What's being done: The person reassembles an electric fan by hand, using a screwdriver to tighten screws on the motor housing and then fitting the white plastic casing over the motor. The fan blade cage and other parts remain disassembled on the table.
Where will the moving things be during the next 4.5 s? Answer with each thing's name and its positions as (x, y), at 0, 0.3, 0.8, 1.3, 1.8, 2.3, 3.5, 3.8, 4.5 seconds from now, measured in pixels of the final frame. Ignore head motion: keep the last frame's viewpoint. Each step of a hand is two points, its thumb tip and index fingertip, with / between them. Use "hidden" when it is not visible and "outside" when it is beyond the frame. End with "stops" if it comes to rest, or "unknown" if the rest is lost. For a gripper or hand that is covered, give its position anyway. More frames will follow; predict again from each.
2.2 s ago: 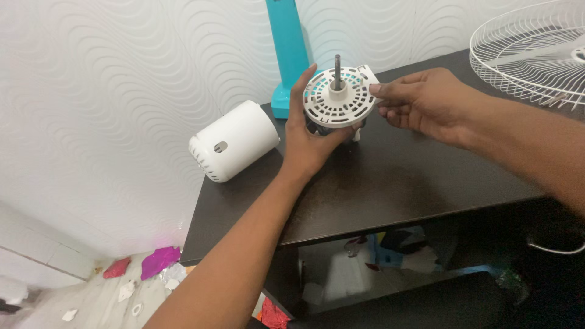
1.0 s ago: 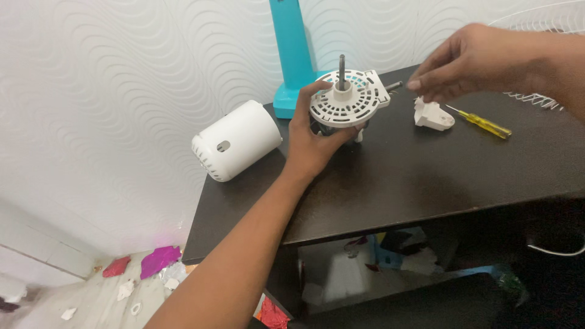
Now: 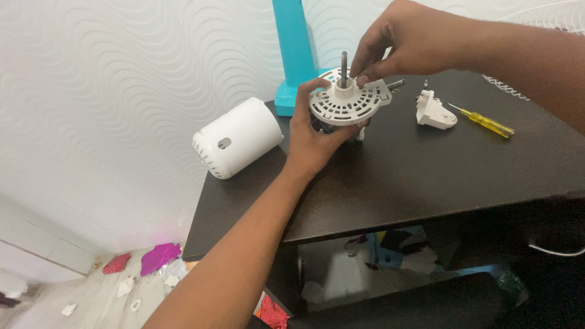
fan motor with white vented cover: (346, 100) (345, 101) (346, 101) (346, 103) (346, 107) (343, 110) stops
small metal screw: (356, 81) (355, 69) hidden hidden hidden hidden hidden hidden (336, 79)
left hand: (364, 126)/(330, 84) (363, 125)/(318, 75) (363, 126)/(316, 74) (362, 128)/(321, 76) (363, 130)/(319, 74) (362, 131)/(318, 77) (359, 132)/(329, 93) stops
right hand: (368, 80)/(362, 72) (365, 69)/(363, 59) (361, 75)/(352, 64) (357, 80)/(350, 74) (357, 83)/(356, 73) (355, 100)/(354, 90) (346, 95)/(344, 80) (348, 95)/(344, 82) (343, 80)/(337, 74)

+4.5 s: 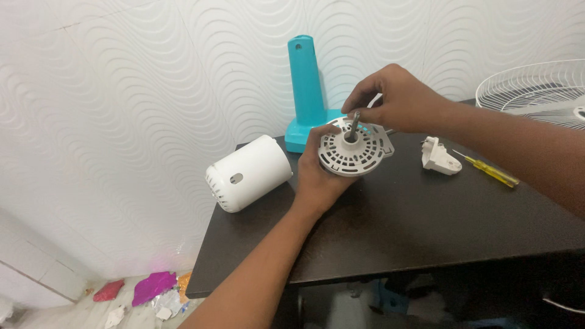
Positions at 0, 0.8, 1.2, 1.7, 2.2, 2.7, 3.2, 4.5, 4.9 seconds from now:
right hand: (353, 119)/(348, 112) (355, 126)/(350, 124) (350, 129)/(350, 123) (361, 114)/(346, 120) (363, 117)/(345, 120) (356, 121)/(347, 119) (345, 122)/(344, 117) (352, 123)/(347, 122) (349, 115)/(349, 116)

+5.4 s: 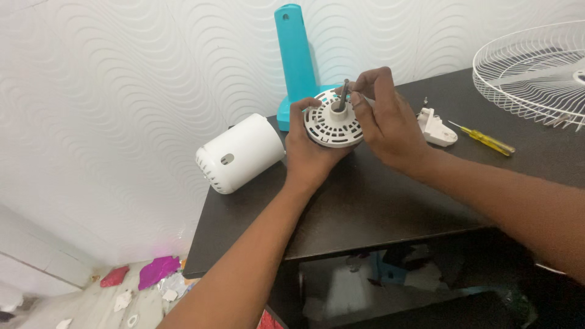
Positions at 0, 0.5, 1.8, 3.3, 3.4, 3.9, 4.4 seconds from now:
small metal screw: (339, 92) (346, 87) (354, 78) (358, 79) (365, 73) (401, 40) (357, 85)
left hand: (360, 139)/(318, 104) (359, 140)/(329, 98) (358, 144)/(327, 102) stops
right hand: (355, 95)/(363, 84) (353, 92)/(357, 78) (358, 82)/(364, 69) (361, 84)/(368, 76) (365, 84)/(369, 75) (410, 40)/(410, 39) (363, 83)/(367, 75)

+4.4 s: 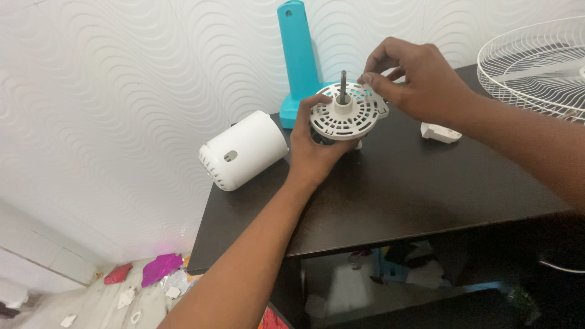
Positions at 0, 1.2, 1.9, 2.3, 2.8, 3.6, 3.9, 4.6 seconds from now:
small metal screw: (360, 82) (363, 77) (350, 115) (348, 113) (350, 114) hidden hidden (347, 114)
left hand: (361, 138)/(329, 102) (359, 134)/(312, 88) (360, 134)/(318, 93) stops
right hand: (366, 80)/(371, 72) (367, 82)/(370, 76) (360, 119)/(361, 107) (357, 116)/(355, 108) (359, 116)/(359, 107) (357, 114)/(357, 107) stops

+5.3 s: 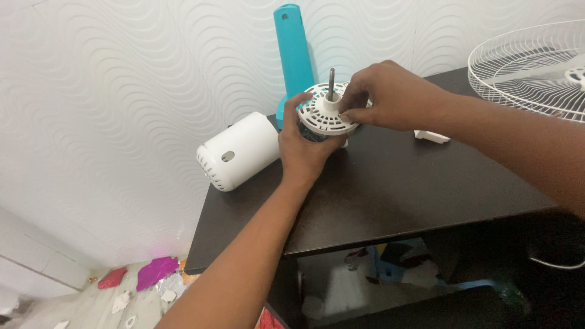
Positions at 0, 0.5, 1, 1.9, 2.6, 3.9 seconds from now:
yellow screwdriver: hidden (498, 148) (464, 119) (363, 91) (358, 94) (360, 99)
right hand: (347, 119)/(344, 110) (436, 120)/(450, 112) (465, 122)/(469, 117) (374, 83)/(367, 81) (369, 84)/(361, 83) (362, 99)/(380, 83)

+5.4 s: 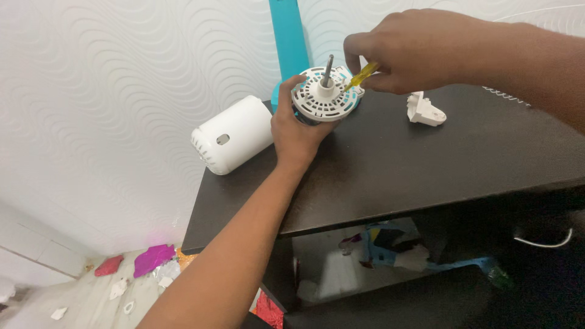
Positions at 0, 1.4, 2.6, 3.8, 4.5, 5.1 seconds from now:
yellow screwdriver: (362, 75) (356, 69) (351, 79) (358, 80) (357, 88) (352, 91)
right hand: (371, 86)/(368, 62) (363, 78)/(366, 56) (355, 77)/(369, 59) (366, 93)/(365, 70) (365, 99)/(369, 83) (354, 89)/(372, 77)

